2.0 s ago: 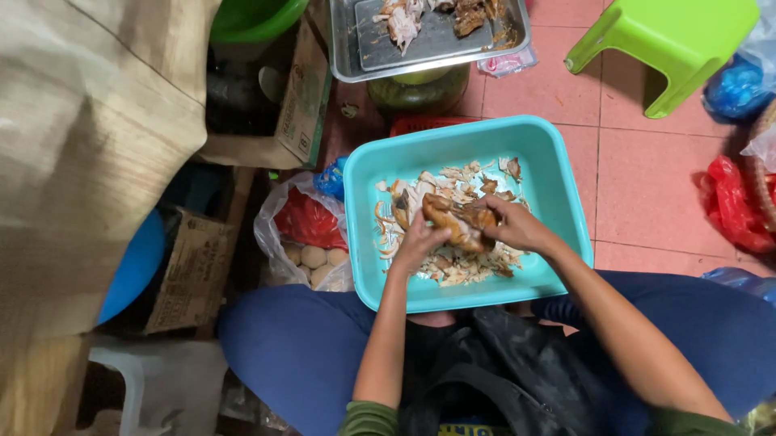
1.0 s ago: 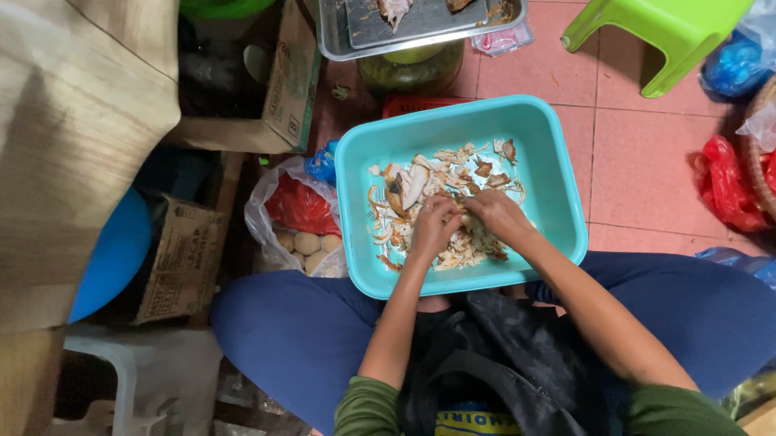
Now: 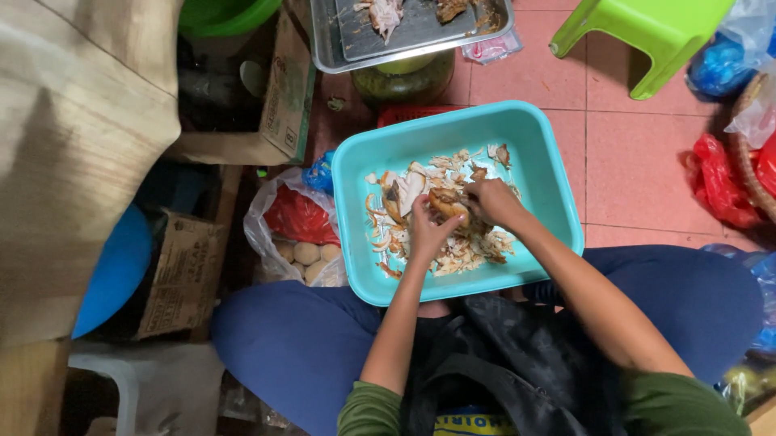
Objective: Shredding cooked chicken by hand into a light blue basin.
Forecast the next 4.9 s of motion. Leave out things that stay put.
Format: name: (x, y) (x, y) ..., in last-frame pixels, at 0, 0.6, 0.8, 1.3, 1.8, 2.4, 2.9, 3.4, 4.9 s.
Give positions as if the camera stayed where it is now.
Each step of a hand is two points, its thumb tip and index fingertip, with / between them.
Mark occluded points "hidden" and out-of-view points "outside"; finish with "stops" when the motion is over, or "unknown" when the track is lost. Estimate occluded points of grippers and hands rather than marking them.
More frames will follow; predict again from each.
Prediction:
cooked chicken piece on the bone: (455, 211) (456, 217) (457, 219) (464, 222) (495, 210) (525, 180) (502, 174) (479, 168) (434, 172)
chicken meat chunk with browned skin: hidden hidden hidden hidden (439, 225) (398, 216) (427, 238) hidden hidden
left hand: (467, 216)/(426, 195) (452, 217)/(438, 200) (450, 220)/(437, 202) (442, 222)/(439, 208) (448, 228)/(451, 209) (408, 227)/(401, 205) (439, 242)/(436, 228) (457, 194)/(440, 176) (447, 194)/(423, 183)
right hand: (468, 204)/(471, 201) (465, 204)/(461, 198) (469, 202)/(467, 198) (479, 203)/(479, 196) (495, 192)/(488, 185) (533, 167)/(527, 159) (509, 165)/(503, 154) (490, 157)/(490, 145) (453, 195)/(457, 168)

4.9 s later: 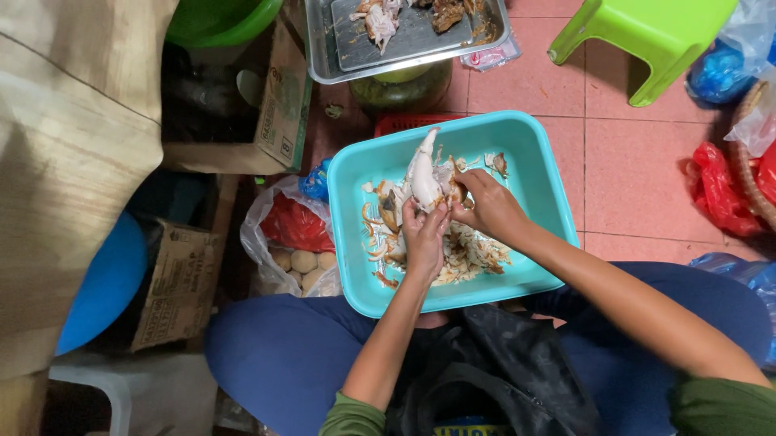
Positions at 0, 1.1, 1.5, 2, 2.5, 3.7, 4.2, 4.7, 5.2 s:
cooked chicken piece on the bone: (433, 182) (426, 191) (431, 193) (437, 192) (418, 186) (428, 186) (411, 169) (417, 179) (411, 177)
left hand: (446, 203)/(422, 192) (430, 208)/(416, 204) (431, 210)/(421, 203) (438, 211)/(426, 203) (419, 206)/(409, 196) (428, 206)/(415, 196) (428, 197)/(403, 183) (416, 208)/(404, 195) (430, 210)/(402, 193)
right hand: (451, 204)/(456, 177) (453, 215)/(444, 193) (455, 216)/(453, 204) (461, 202)/(458, 194) (489, 160)/(481, 157) (460, 184)/(455, 185) (440, 192)/(436, 182) (473, 166)/(473, 166) (433, 189)/(444, 181)

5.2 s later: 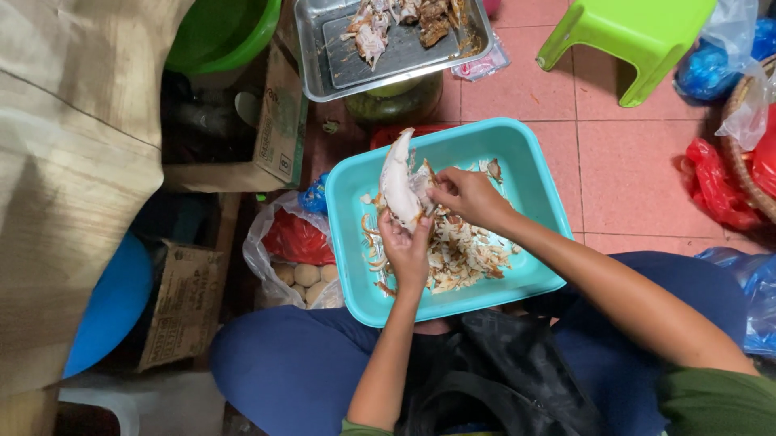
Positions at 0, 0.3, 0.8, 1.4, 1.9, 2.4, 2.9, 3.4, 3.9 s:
cooked chicken piece on the bone: (406, 185) (418, 190) (418, 192) (413, 194) (411, 192) (411, 198) (410, 198) (416, 198) (428, 193)
left hand: (426, 217)/(398, 202) (442, 226)/(409, 210) (440, 226)/(409, 208) (420, 218)/(405, 206) (415, 218)/(403, 206) (424, 223)/(404, 211) (430, 223)/(406, 210) (431, 226)/(409, 210) (423, 222)/(406, 202)
right hand: (429, 196)/(439, 188) (437, 199)/(445, 192) (441, 202)/(446, 190) (455, 186)/(443, 183) (446, 197)/(445, 194) (462, 187)/(469, 194) (437, 201)/(437, 188) (470, 160)/(479, 172) (460, 197)/(461, 182)

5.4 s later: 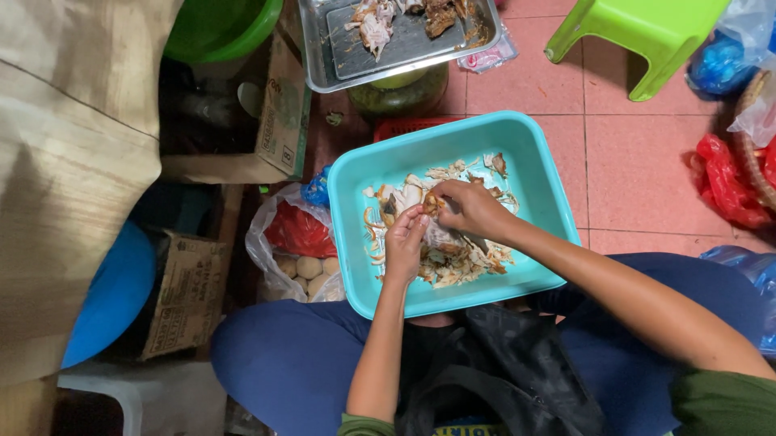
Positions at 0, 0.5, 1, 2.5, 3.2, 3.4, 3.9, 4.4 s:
cooked chicken piece on the bone: (441, 230) (446, 237) (450, 238) (414, 216) (447, 221) (456, 222) (479, 225) (470, 201)
small white chicken shred: hidden hidden hidden (468, 203) (464, 232) (464, 229) (462, 199) hidden
left hand: (424, 218)/(423, 205) (419, 220)/(421, 209) (420, 222)/(424, 211) (385, 211)/(383, 202) (453, 229)/(454, 220) (448, 228)/(449, 218) (454, 208)/(448, 195) (458, 227)/(458, 223)
right hand: (440, 214)/(435, 199) (441, 216)/(437, 205) (443, 213)/(441, 207) (476, 187)/(473, 190) (461, 213)/(458, 215) (458, 212)/(455, 211) (462, 203)/(459, 195) (488, 225)/(497, 222)

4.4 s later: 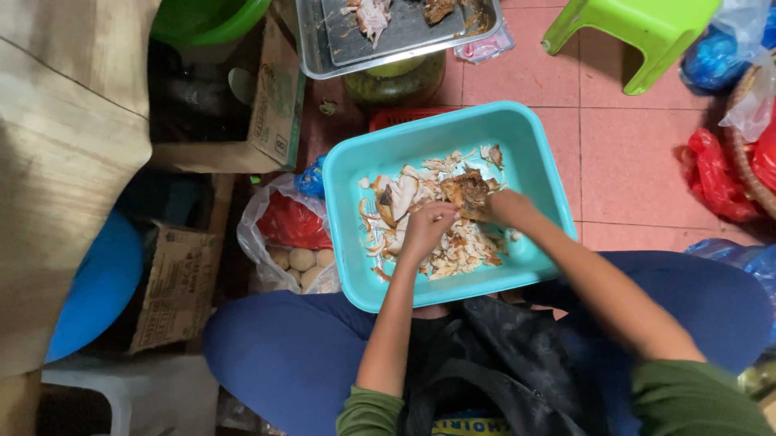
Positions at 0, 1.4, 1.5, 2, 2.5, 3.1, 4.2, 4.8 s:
cooked chicken piece on the bone: (468, 194) (442, 200) (433, 200) (413, 206) (414, 195) (422, 192) (440, 200) (433, 201)
left hand: (456, 218)/(456, 215) (449, 233)/(451, 210) (441, 235)/(441, 211) (440, 236)/(431, 216) (439, 230)/(426, 211) (436, 233)/(431, 209) (429, 237)/(419, 219) (426, 226)/(413, 213)
right hand: (486, 217)/(495, 215) (463, 234)/(466, 225) (453, 233)/(458, 225) (448, 226)/(442, 213) (453, 216)/(451, 212) (456, 217)/(456, 211) (473, 207)/(474, 208) (468, 175)/(465, 170)

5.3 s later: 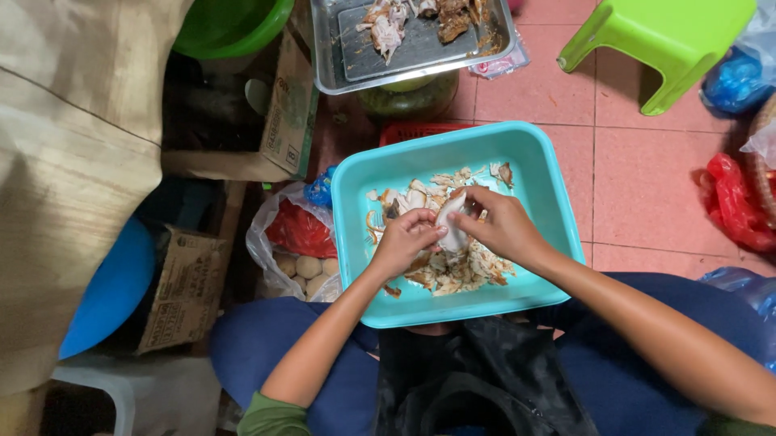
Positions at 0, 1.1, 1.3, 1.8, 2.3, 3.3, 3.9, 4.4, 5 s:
cooked chicken piece on the bone: (451, 225) (446, 229) (440, 229) (503, 241) (503, 241) (503, 241) (503, 241) (506, 222) (505, 227)
strip of white chicken meat: hidden hidden hidden (456, 219) (454, 202) (443, 197) (460, 203) hidden hidden
left hand: (442, 230)/(437, 216) (441, 226)/(436, 221) (431, 221)/(430, 218) (457, 238)/(457, 213) (460, 211)/(461, 196) (437, 218)/(436, 200) (452, 203)/(449, 200) (447, 238)/(446, 227) (444, 237)/(443, 227)
right hand: (450, 219)/(456, 203) (452, 229)/(451, 215) (462, 238)/(469, 232) (476, 225)/(471, 211) (471, 208)/(468, 192) (503, 206)/(498, 205) (478, 196)/(472, 192) (506, 208)/(496, 205) (503, 224)/(491, 207)

